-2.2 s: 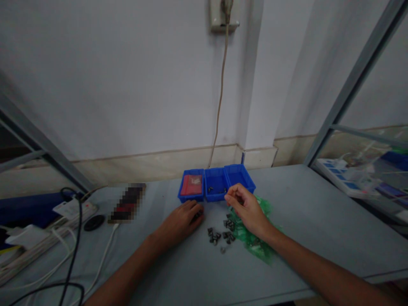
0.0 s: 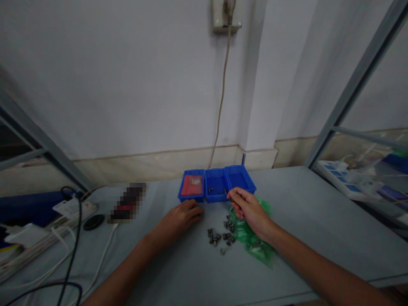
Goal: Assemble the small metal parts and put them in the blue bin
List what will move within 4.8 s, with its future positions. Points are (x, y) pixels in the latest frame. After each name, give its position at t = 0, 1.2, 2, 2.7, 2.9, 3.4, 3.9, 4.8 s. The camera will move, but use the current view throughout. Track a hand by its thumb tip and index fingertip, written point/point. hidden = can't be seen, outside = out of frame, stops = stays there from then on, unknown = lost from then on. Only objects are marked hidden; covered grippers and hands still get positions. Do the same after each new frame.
right hand: (229, 191)/(229, 199) (227, 199)/(228, 196) (231, 191)/(229, 192) (224, 203)/(225, 198) (225, 199)/(227, 197) (230, 192)/(233, 206) (233, 189)/(235, 204) (225, 197)/(231, 201)

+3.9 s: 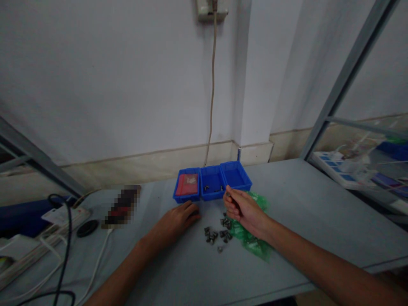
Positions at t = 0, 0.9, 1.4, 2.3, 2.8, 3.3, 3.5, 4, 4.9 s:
small metal part: (229, 194) (222, 198) (223, 194) (222, 193) (223, 193) (221, 193) (221, 194) (222, 196) (219, 201)
left hand: (199, 215)/(199, 216) (199, 217)/(195, 219) (196, 216)/(192, 220) (193, 213)/(190, 213) (192, 211)/(189, 211) (195, 212)/(192, 212) (196, 213)/(193, 213) (198, 215)/(195, 215) (198, 216)/(196, 215)
right hand: (226, 186)/(230, 202) (219, 196)/(225, 199) (223, 192)/(222, 194) (222, 192)/(219, 193) (223, 191)/(218, 192) (223, 193)/(221, 186) (221, 196)/(223, 184) (222, 192)/(220, 196) (218, 203)/(218, 199)

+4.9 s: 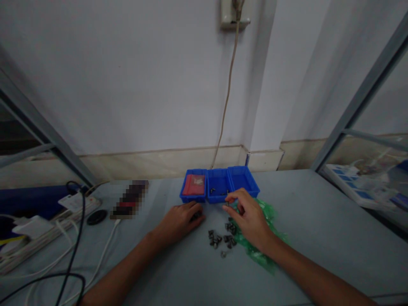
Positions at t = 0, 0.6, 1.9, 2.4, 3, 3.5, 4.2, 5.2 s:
small metal part: (226, 204) (232, 199) (225, 204) (232, 196) (234, 191) (230, 195) (234, 200) (227, 198)
right hand: (225, 206)/(225, 202) (230, 195)/(227, 196) (225, 207)/(224, 204) (232, 191)/(228, 194) (235, 191)/(233, 187) (231, 195)/(231, 188) (232, 198)/(229, 198) (227, 200)/(226, 198)

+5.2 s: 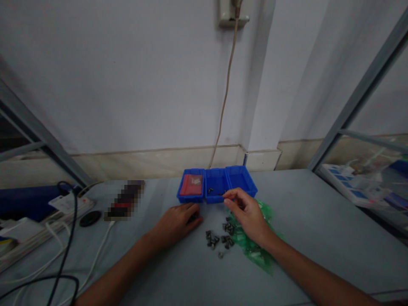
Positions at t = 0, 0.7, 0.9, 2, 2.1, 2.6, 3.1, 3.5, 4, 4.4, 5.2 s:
small metal part: (225, 198) (237, 193) (236, 193) (228, 198) (227, 198) (225, 200) (227, 197) (230, 195) stops
left hand: (201, 219)/(197, 218) (202, 219)/(198, 218) (202, 219)/(198, 219) (201, 218)/(201, 210) (201, 218)/(201, 209) (201, 218)/(202, 208) (199, 212)/(201, 213) (198, 211)/(199, 214) (199, 213)/(199, 215) (199, 214)/(199, 216) (202, 219)/(200, 216)
right hand: (225, 200)/(224, 198) (235, 193)/(232, 190) (234, 193)/(231, 191) (226, 199)/(227, 197) (225, 200)/(227, 197) (223, 203)/(225, 198) (228, 193)/(225, 196) (231, 193)/(227, 191) (231, 192)/(227, 191) (229, 194)/(225, 194) (230, 196)/(232, 195)

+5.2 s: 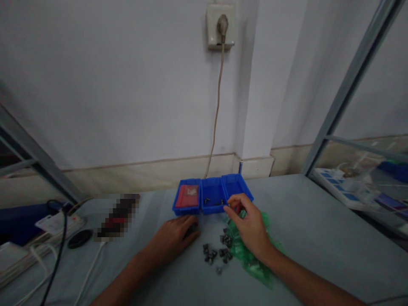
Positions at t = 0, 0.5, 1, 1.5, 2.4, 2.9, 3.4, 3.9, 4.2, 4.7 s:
left hand: (199, 232)/(197, 229) (197, 230)/(193, 227) (196, 228)/(193, 228) (196, 229)/(196, 228) (196, 226)/(196, 227) (196, 225)/(192, 224) stops

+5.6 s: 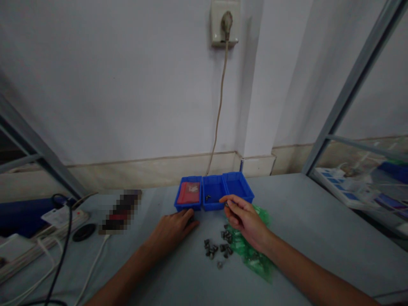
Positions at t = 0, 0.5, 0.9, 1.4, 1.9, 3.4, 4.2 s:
right hand: (227, 201)/(221, 202) (223, 204)/(221, 201) (220, 210)/(222, 206) (222, 206)/(223, 201) (228, 196)/(227, 208) (226, 209)/(226, 207) (225, 201)/(222, 203)

